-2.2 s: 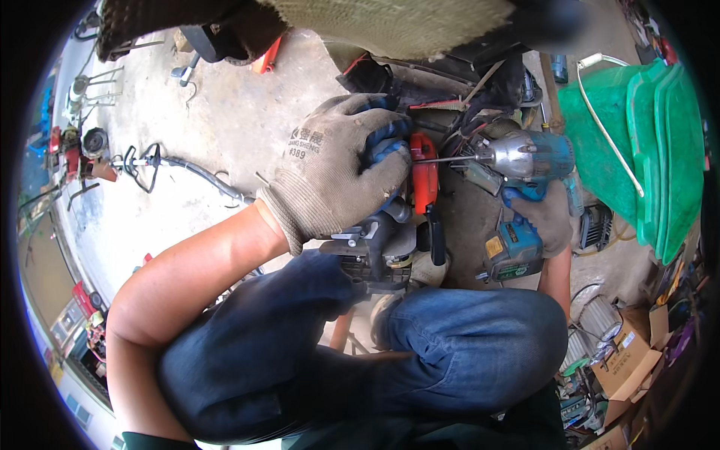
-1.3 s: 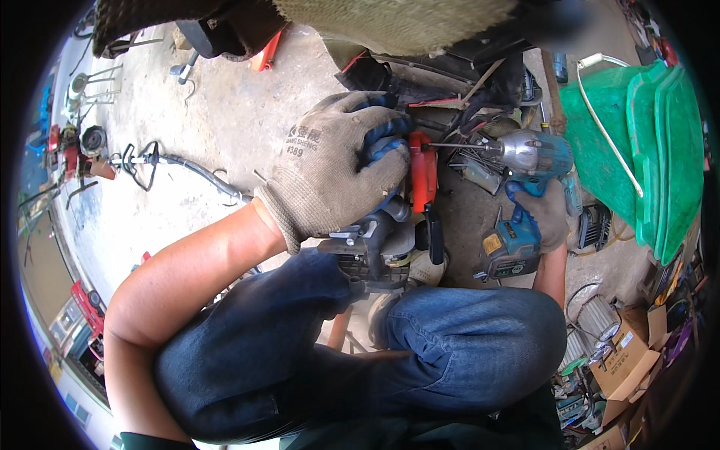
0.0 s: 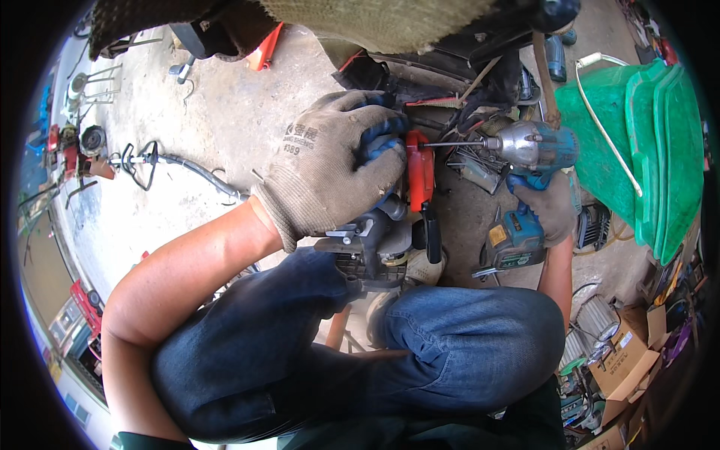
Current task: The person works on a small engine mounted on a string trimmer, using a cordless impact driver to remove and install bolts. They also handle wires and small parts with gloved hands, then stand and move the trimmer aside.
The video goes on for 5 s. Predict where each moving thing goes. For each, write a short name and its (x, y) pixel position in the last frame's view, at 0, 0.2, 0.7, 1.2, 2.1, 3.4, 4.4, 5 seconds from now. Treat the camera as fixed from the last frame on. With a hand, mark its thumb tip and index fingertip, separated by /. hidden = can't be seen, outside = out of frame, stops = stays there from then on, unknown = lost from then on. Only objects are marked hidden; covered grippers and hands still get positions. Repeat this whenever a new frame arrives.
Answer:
teal cordless impact driver: (532, 171) (532, 169) (532, 173) (541, 164) (527, 220) (529, 217) (529, 216) (560, 265)
right hand: (513, 183)/(519, 158) (512, 182)/(517, 158) (510, 185)/(516, 166) (521, 173)/(530, 148) (503, 230)/(508, 218) (506, 229)/(513, 211) (507, 224)/(514, 205) (541, 265)/(546, 253)

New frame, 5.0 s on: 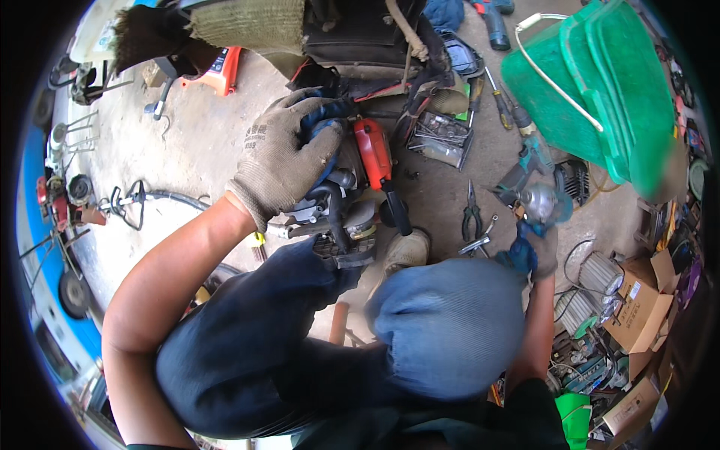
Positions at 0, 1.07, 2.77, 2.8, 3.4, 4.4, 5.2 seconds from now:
teal cordless impact driver: (538, 219) (535, 267) stops
backpack string trimmer engine with red covers: (343, 169) (360, 155) (354, 152) (350, 149) (365, 148) (361, 157) (360, 158)
black starter cord handle: (397, 210) (402, 203) (443, 337) (452, 381) (425, 243) hidden (473, 415)
left hand: (338, 130)/(333, 107) (366, 146)/(351, 114) (365, 157)/(359, 115) (362, 156)/(357, 109) (381, 160)/(374, 113) (387, 176)/(390, 122) (392, 173)/(398, 121)
right hand: (523, 227)/(526, 215) (391, 219)/(396, 203) (426, 327)/(419, 343) (438, 371)/(432, 392) (417, 271)/(411, 292) outside (463, 407)/(450, 407)

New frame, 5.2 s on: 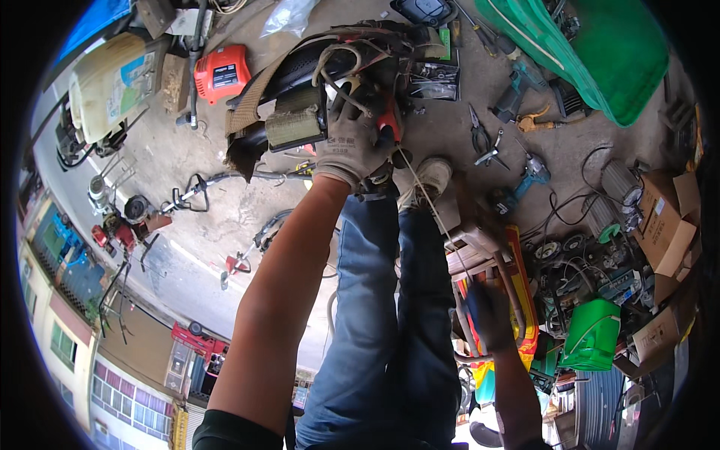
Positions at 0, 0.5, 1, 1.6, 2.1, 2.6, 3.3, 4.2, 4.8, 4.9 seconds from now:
backpack string trimmer engine with red covers: (368, 129) (366, 124) (363, 127) (374, 124) (377, 133) (379, 132) (382, 132) (365, 129) stops
black starter cord handle: (478, 298) (526, 408) (483, 379) (421, 204) (439, 209) (517, 403) (422, 174) stops
left hand: (392, 134)/(387, 96) (391, 135)/(389, 99) (383, 135)/(377, 102) (391, 136)/(389, 96) (401, 136)/(398, 99) (397, 139)/(395, 103) (398, 135)/(391, 92) (377, 179)/(369, 161) (343, 196)/(348, 184) (348, 197)/(355, 184)
right hand: (469, 290)/(463, 290) (480, 379)/(475, 373) (445, 291)/(437, 286) (420, 209)/(417, 213) (436, 209)/(435, 210) (485, 369)/(482, 360) (415, 150)/(418, 134) (350, 169)/(349, 142) (372, 202)/(367, 179) (358, 222)/(340, 200)

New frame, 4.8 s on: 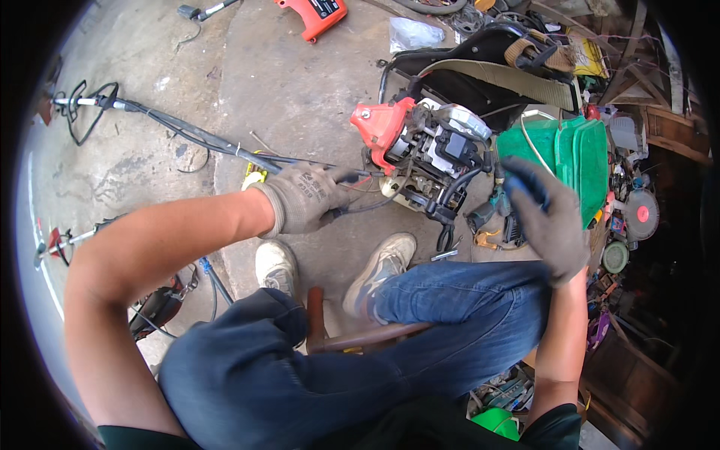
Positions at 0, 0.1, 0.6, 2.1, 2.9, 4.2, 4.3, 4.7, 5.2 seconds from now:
left hand: (333, 214)/(347, 203) (338, 219)/(357, 207) (356, 230)/(378, 206) (356, 212)/(368, 200) (361, 187)/(381, 192) (372, 190)/(385, 200) (370, 192)/(384, 201) (370, 195)/(385, 200) (354, 191)/(366, 200)
right hand: (512, 193)/(510, 171) (460, 219)/(462, 177) (375, 244)/(381, 221) (369, 234)/(377, 232) (365, 226)/(371, 226) (371, 224)/(372, 225) (370, 225)/(368, 225) (375, 219)/(366, 222) (374, 240)/(374, 229)

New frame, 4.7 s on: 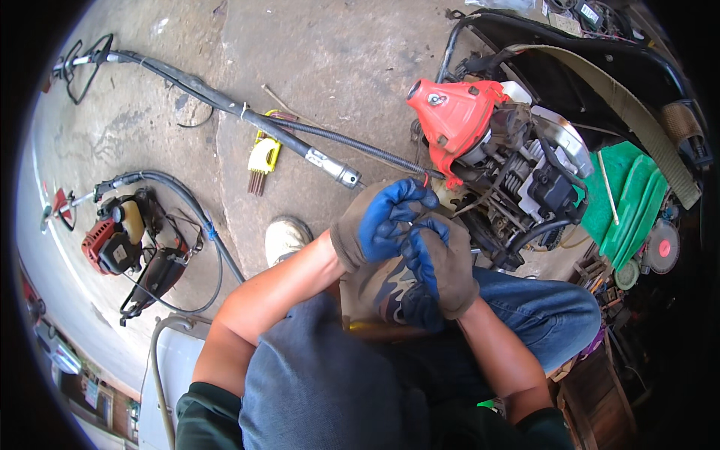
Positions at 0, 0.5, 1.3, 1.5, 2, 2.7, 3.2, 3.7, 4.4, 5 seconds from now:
short wire with metal connectors: (409, 225) (410, 242) (411, 236) (410, 242) (416, 230) (412, 230) (396, 256) (381, 248) hidden hidden
left hand: (414, 194)/(432, 201) (394, 186)/(407, 195) (402, 212)/(423, 208) (410, 226)/(424, 211) (403, 207)/(427, 206) (415, 209)/(425, 194) (410, 190)/(427, 202) (382, 227)/(388, 212) (431, 223)/(427, 188) (468, 199)/(464, 161)
right hand: (417, 236)/(404, 233) (411, 263)/(414, 248) (439, 258)/(431, 246) (419, 259)/(428, 248) (410, 250)/(412, 245) (404, 236)/(409, 246) (388, 281)/(400, 274) (391, 280)/(398, 248) (515, 304)/(531, 277) (521, 285)/(531, 262)

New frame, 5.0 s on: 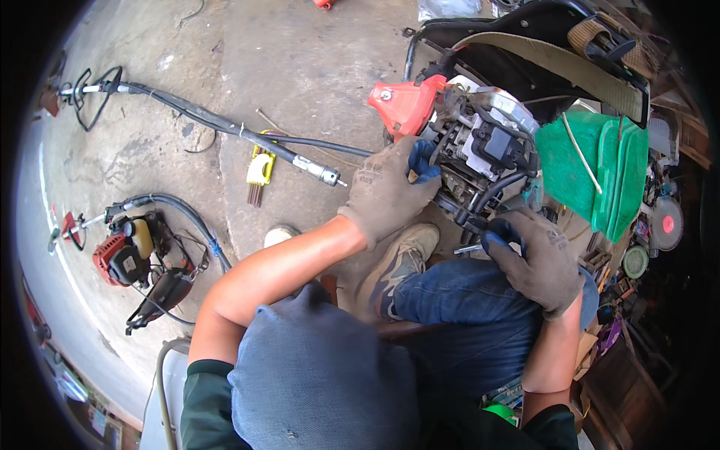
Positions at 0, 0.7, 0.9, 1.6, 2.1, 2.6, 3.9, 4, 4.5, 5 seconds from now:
backpack string trimmer engine with red covers: (464, 137) (466, 136) (465, 132) (465, 132) (506, 125) (505, 146) (490, 146) (492, 147) (503, 154) (512, 153)
black starter cord handle: hidden hidden hidden hidden hidden (503, 206) (450, 229) (447, 253) (492, 312) outside
short wire with metal connectors: hidden hidden hidden (471, 202) (490, 219) hidden hidden hidden hidden hidden
left hand: (430, 177)/(423, 147) (428, 180)/(429, 149) (425, 167)/(428, 143) (429, 183)/(430, 151) (495, 159)/(522, 113) (497, 143)/(498, 100) (483, 138)/(488, 107) (484, 142)/(488, 111) (489, 153)/(497, 122) (498, 156)/(506, 117)
right hand: (493, 245)/(500, 223) (487, 244)/(498, 223) (487, 245)/(498, 227) (479, 230)/(481, 216) (481, 277)/(484, 259) (498, 262)/(488, 263) (434, 226)/(429, 217) (427, 249)/(426, 237) (476, 299)/(456, 305) outside

